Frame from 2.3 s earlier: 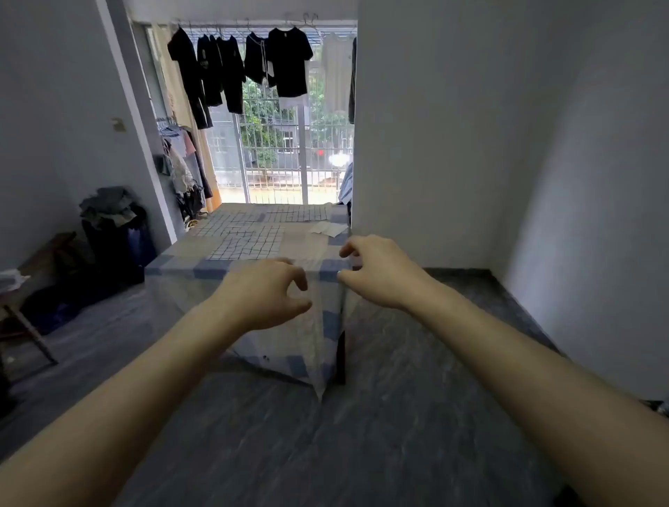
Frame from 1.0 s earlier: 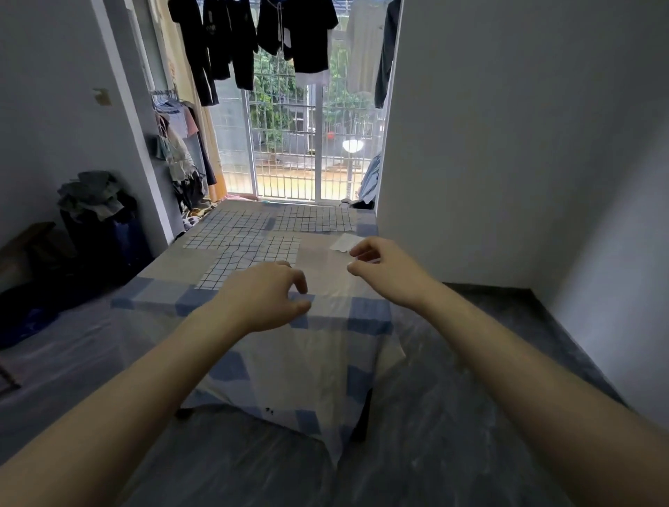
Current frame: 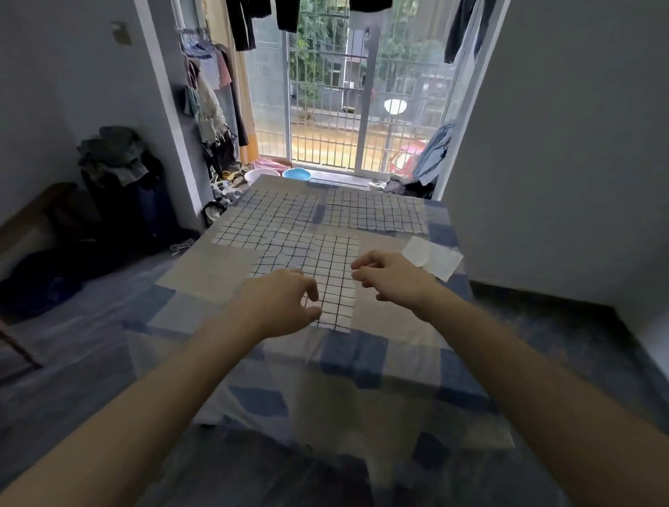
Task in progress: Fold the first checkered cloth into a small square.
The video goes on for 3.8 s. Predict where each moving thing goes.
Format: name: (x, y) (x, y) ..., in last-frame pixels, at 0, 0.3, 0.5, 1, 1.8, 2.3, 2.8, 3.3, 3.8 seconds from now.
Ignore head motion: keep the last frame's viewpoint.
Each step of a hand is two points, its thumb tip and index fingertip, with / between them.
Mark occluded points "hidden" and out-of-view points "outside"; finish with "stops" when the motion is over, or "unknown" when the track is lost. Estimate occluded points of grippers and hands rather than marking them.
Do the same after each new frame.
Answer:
white checkered cloth: (311, 272) (311, 272) (311, 272) (311, 272) (303, 280) (300, 278) (307, 274) (320, 286) (320, 275)
left hand: (324, 307)/(318, 296) (277, 280)/(275, 274) (272, 282)/(273, 278) (288, 275)/(290, 269) (285, 301)/(286, 292) unknown
right hand: (348, 269)/(349, 268) (303, 264)/(308, 260) (307, 271)/(312, 265) (317, 259)/(322, 252) (309, 288)/(316, 277) (307, 280)/(316, 271) (310, 281)/(321, 271) (350, 298)/(371, 289) (343, 298)/(348, 309)

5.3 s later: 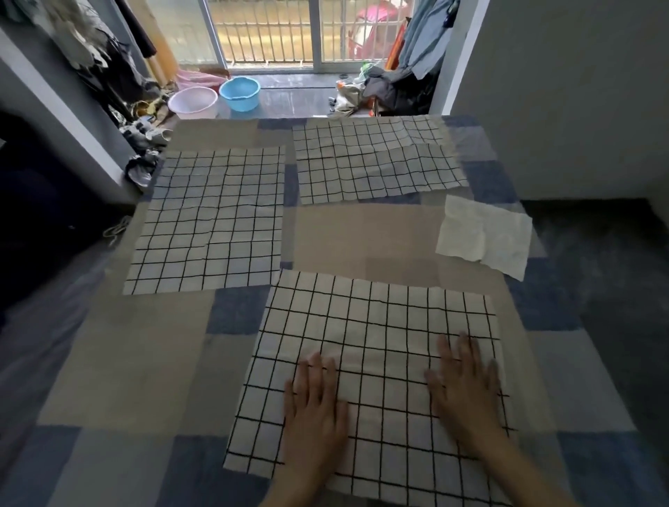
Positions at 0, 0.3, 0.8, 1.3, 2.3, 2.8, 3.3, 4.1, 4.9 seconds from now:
white checkered cloth: (374, 376) (379, 376) (383, 377) (377, 369) (384, 371) (388, 367) (413, 356) (415, 360) (408, 361)
left hand: (339, 401)/(327, 361) (343, 384)/(342, 348) (304, 365)/(303, 332) (355, 326)/(359, 299) (357, 323)/(360, 295) (360, 321)/(361, 293) (398, 354)/(403, 322) (369, 423)/(367, 382) (327, 369)/(324, 345)
right hand: (432, 369)/(448, 335) (424, 350)/(435, 315) (463, 354)/(474, 327) (390, 310)/(391, 285) (478, 315)/(503, 306) (482, 317)/(487, 322) (442, 326)/(444, 300) (427, 406)/(431, 367) (436, 379)/(433, 351)

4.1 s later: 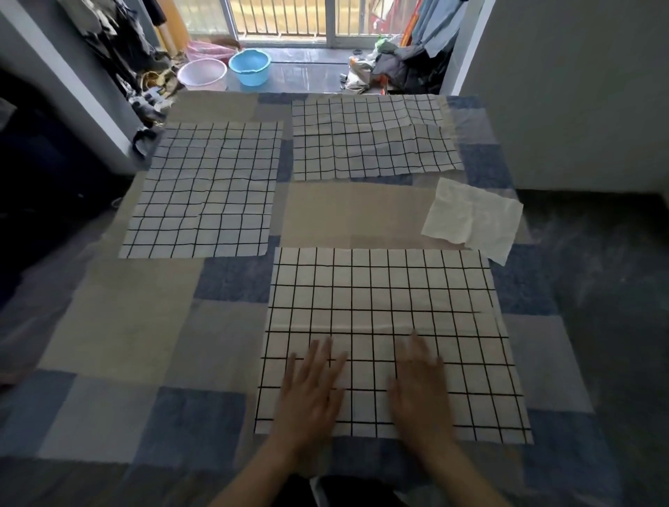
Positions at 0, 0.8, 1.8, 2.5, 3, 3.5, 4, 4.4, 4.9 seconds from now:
white checkered cloth: (387, 333) (382, 334) (393, 351) (354, 300) (317, 276) (336, 312) (345, 323) (341, 320) (383, 329)
left hand: (338, 388)/(340, 351) (304, 337)/(304, 315) (314, 304)/(312, 301) (287, 201)/(288, 203) (230, 171)/(221, 184) (228, 262)/(220, 264) (239, 291)/(241, 298) (345, 265)/(356, 254) (434, 276)/(438, 276)
right hand: (394, 376)/(402, 341) (407, 352)/(408, 326) (335, 311)/(345, 310) (346, 215)/(352, 235) (394, 278)/(417, 285) (462, 281)/(456, 285) (465, 285)/(452, 286) (426, 287)/(435, 287) (453, 280)/(448, 280)

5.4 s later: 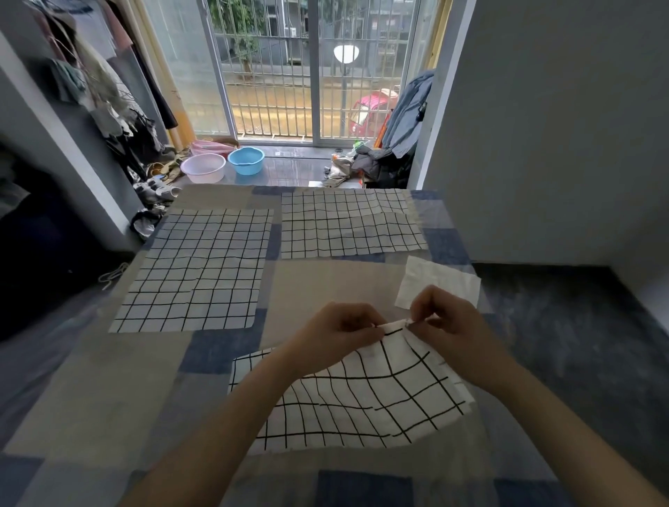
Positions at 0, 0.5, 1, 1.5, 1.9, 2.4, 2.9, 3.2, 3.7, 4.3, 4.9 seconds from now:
white checkered cloth: (355, 392) (360, 394) (364, 390) (364, 382) (362, 385) (351, 385) stops
left hand: (381, 332)/(387, 334) (388, 328)/(392, 335) (395, 328)/(399, 334) (398, 318)/(400, 326) (362, 327)/(366, 317) (294, 405)/(296, 375) (301, 412)/(304, 378) (303, 411)/(305, 380) (320, 389)/(318, 375) (328, 379)/(337, 354) (283, 392)/(283, 362)
right hand: (409, 324)/(416, 323) (415, 322)/(420, 322) (423, 329)/(427, 333) (423, 322)/(425, 332) (455, 327)/(451, 338) (453, 385)/(465, 377) (464, 374)/(470, 371) (397, 371)/(396, 345) (379, 384)/(385, 349) stops

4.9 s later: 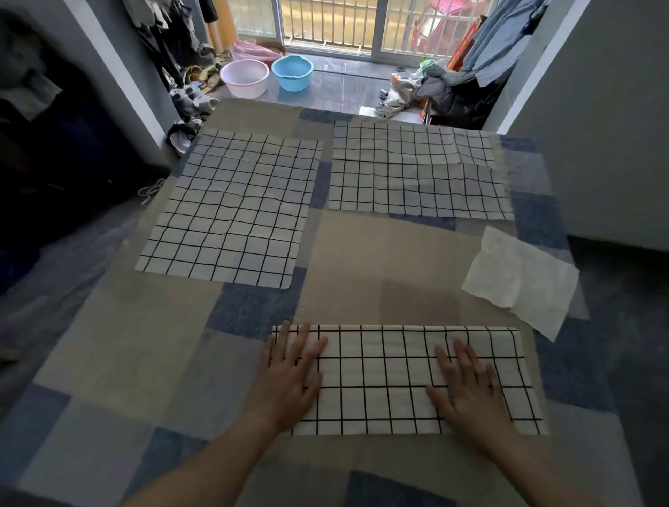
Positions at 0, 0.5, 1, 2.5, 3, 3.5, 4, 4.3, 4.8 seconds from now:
left hand: (318, 372)/(320, 336) (319, 372)/(323, 336) (317, 382)/(319, 334) (316, 371)/(319, 336) (316, 370)/(320, 337) (317, 371)/(321, 336) (320, 371)/(322, 334) (318, 371)/(322, 334) (286, 335)/(280, 328)
right hand: (434, 387)/(443, 343) (429, 366)/(447, 336) (292, 356)/(301, 321) (474, 335)/(479, 303) (475, 335)/(480, 305) (476, 335)/(479, 307) (382, 392)/(383, 355) (393, 401)/(393, 360) (396, 400)/(391, 364)

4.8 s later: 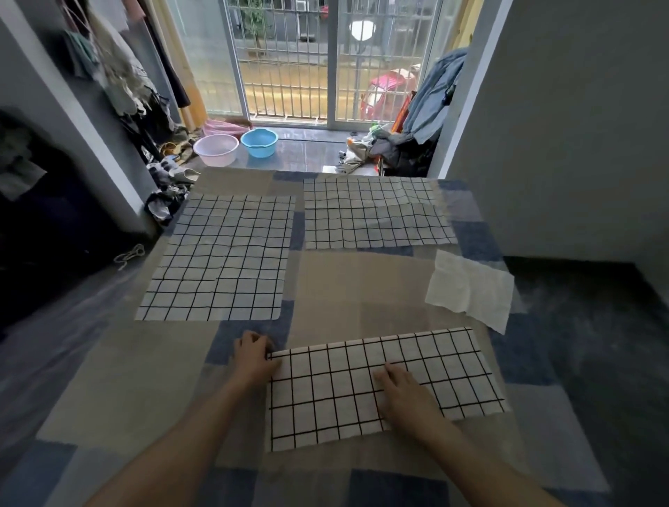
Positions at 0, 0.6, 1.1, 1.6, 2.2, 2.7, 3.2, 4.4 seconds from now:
white checkered cloth: (382, 387) (394, 388) (364, 334) (414, 329) (377, 370) (388, 328) (380, 295) (360, 366)
left hand: (280, 360)/(275, 353) (307, 352)/(317, 359) (259, 253)/(266, 258) (361, 328)/(359, 337) (341, 306)/(345, 295) (354, 300)/(358, 286) (360, 253)/(362, 243) (320, 392)/(318, 381)
right hand: (382, 400)/(375, 370) (332, 362)/(327, 328) (366, 303)/(367, 300) (439, 277)/(438, 275) (428, 339)/(426, 309) (436, 308)/(429, 288) (429, 267)/(428, 266) (398, 384)/(403, 383)

